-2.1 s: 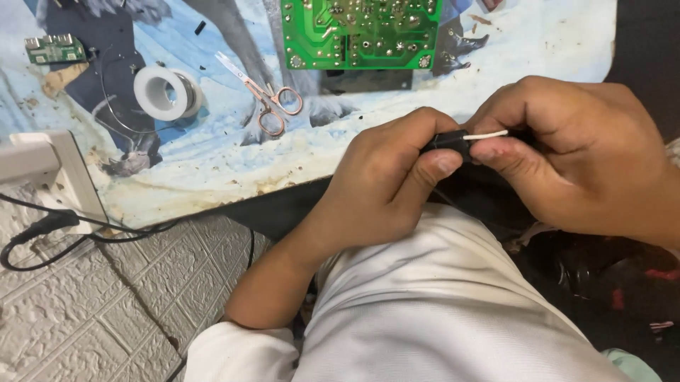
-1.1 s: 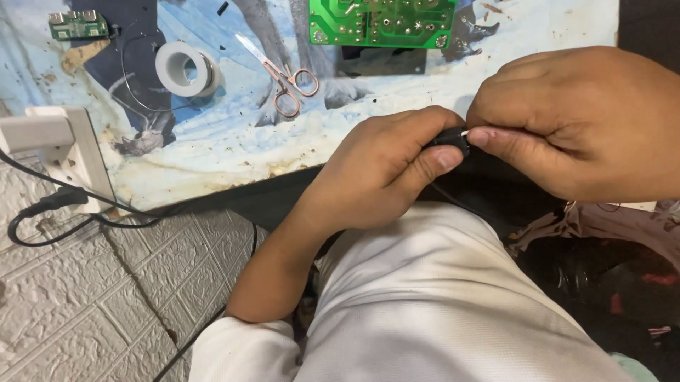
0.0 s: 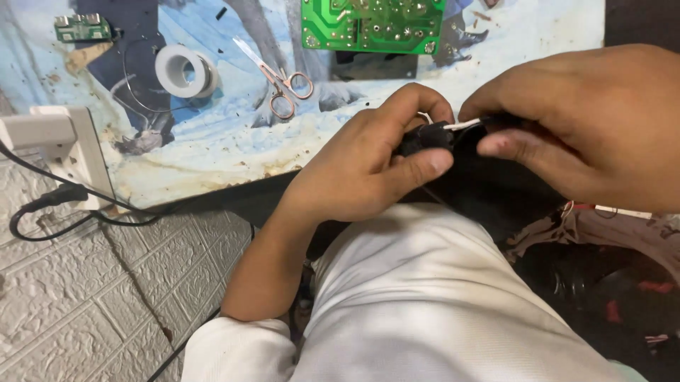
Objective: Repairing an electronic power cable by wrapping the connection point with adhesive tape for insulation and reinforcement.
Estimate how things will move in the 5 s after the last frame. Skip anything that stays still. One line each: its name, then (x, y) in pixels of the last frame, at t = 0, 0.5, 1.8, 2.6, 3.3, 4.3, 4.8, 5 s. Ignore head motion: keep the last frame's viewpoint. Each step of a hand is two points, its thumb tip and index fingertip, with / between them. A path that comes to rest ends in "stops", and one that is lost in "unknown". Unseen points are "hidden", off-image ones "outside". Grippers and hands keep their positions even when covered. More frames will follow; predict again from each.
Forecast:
left hand: (448, 160)/(443, 124) (449, 157)/(446, 138) (435, 152)/(436, 128) (439, 151)/(432, 128) (435, 143)/(431, 129) (443, 153)/(436, 130) (442, 159)/(447, 146) (443, 160)/(451, 149)
right hand: (486, 142)/(466, 111) (478, 135)/(465, 124) (466, 127)/(451, 124) (456, 124)/(449, 96) (450, 137)/(477, 134) (476, 121)/(490, 150) (463, 139)/(510, 161) (463, 142)/(517, 159)

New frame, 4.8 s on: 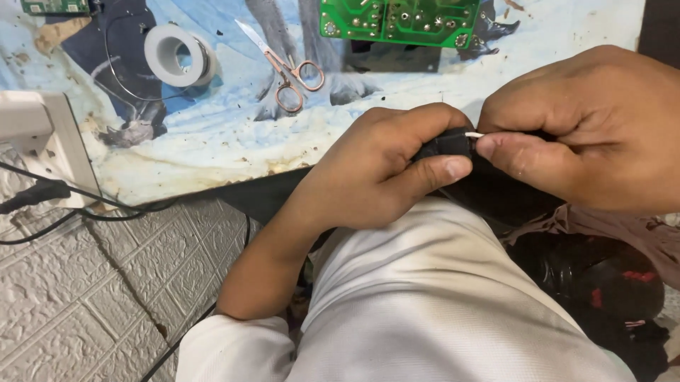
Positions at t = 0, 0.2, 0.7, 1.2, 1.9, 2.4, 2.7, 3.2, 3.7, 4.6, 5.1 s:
black power cable with connector: (455, 142) (455, 145) (455, 146) (453, 136) (456, 132) (444, 127) (446, 129) (453, 130) (453, 135) (434, 137) (409, 191)
left hand: (467, 166)/(469, 150) (469, 167)/(473, 153) (467, 168)/(467, 157) (469, 158)/(470, 129) (469, 152)/(465, 137) (458, 145)/(453, 133) (460, 147)/(457, 133) (468, 156)/(455, 137) (470, 155)/(480, 125) (431, 163)/(460, 121) (385, 204)/(422, 183)
right hand: (483, 140)/(530, 164) (482, 143)/(537, 163) (481, 148)/(516, 164) (480, 111)/(494, 125) (482, 122)/(488, 135) (472, 119)/(481, 130) (467, 121)/(483, 141) (476, 98)/(488, 119) (465, 103)/(480, 120) (605, 109)/(596, 49) (426, 202)/(417, 177)

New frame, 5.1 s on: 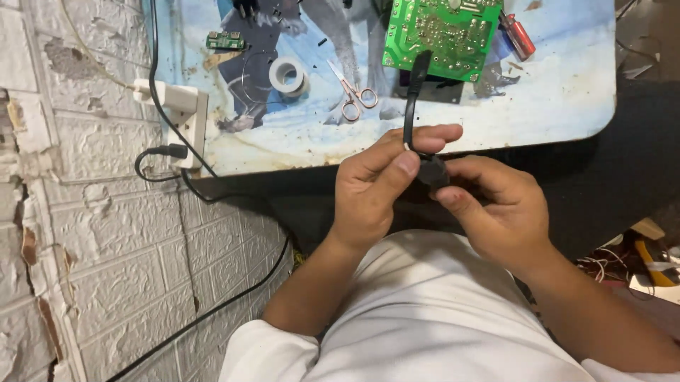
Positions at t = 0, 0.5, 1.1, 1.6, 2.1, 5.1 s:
black power cable with connector: (430, 170) (450, 187) (461, 180) (460, 186) (463, 184) (405, 116)
left hand: (412, 157)/(439, 147) (447, 174)/(480, 161) (442, 159)/(471, 122) (452, 168)/(472, 170) (462, 200)/(481, 154) (408, 130)/(431, 127)
right hand: (444, 191)/(439, 176) (462, 205)/(457, 184) (478, 201)/(470, 186) (476, 204)/(462, 194) (474, 203)/(464, 186) outside

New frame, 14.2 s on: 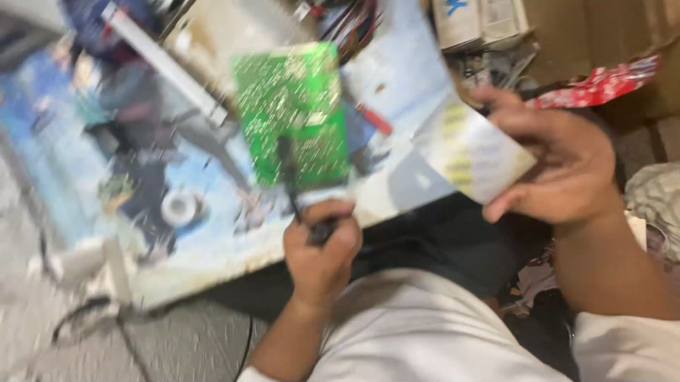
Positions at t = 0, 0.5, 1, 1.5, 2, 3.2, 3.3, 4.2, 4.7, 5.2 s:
black power cable with connector: (317, 228) (323, 332) outside outside outside outside outside outside (315, 381) (321, 362)
roll of clear packing tape: (474, 152) (394, 316) (358, 356) (364, 354) (380, 337) (372, 355) (371, 352) (380, 357) (374, 333) (382, 329)
left hand: (354, 227)/(345, 209) (378, 347)/(355, 301) outside/(300, 358) outside outside/(324, 378) outside/(351, 381) outside (317, 381)/(328, 364) (338, 359)/(333, 352) (332, 353)/(336, 343)
right hand: (495, 219)/(509, 116) (425, 374)/(413, 308) outside/(396, 369) (398, 372)/(396, 353) (415, 362)/(420, 336) outside/(403, 372) (405, 379)/(404, 367) (427, 380)/(424, 358) (403, 363)/(410, 347) (413, 358)/(418, 339)

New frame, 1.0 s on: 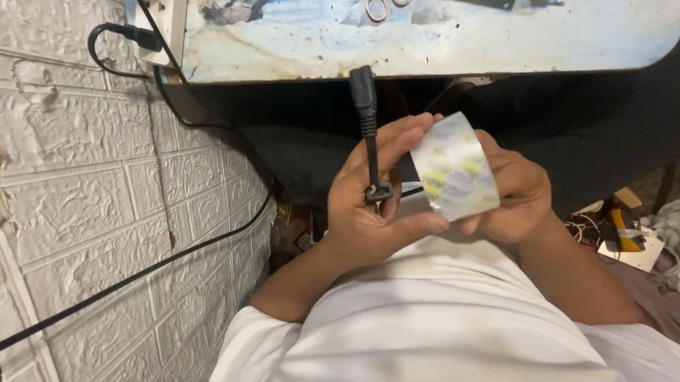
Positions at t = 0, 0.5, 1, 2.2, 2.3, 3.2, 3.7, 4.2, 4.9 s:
black power cable with connector: (378, 191) (375, 194) (388, 182) (404, 196) (399, 191) (389, 171) (400, 185) (406, 172) (434, 192)
roll of clear packing tape: (455, 168) (454, 175) (471, 166) (466, 174) (464, 172) (477, 175) (471, 156) (474, 160) (494, 172)
left hand: (444, 222)/(414, 131) (409, 183)/(423, 162) (434, 170)/(440, 153) (455, 190)/(460, 172) (453, 188)/(454, 173) (424, 162)/(432, 156) (438, 160)/(434, 152) (431, 155)/(426, 158) (458, 181)/(453, 178)
right hand: (465, 232)/(471, 210) (457, 229)/(461, 209) (471, 228)/(483, 203) (478, 225)/(480, 212) (477, 223)/(478, 211) (502, 226)/(501, 206) (478, 207)/(487, 195) (485, 209)/(492, 194) (540, 190)/(517, 192)

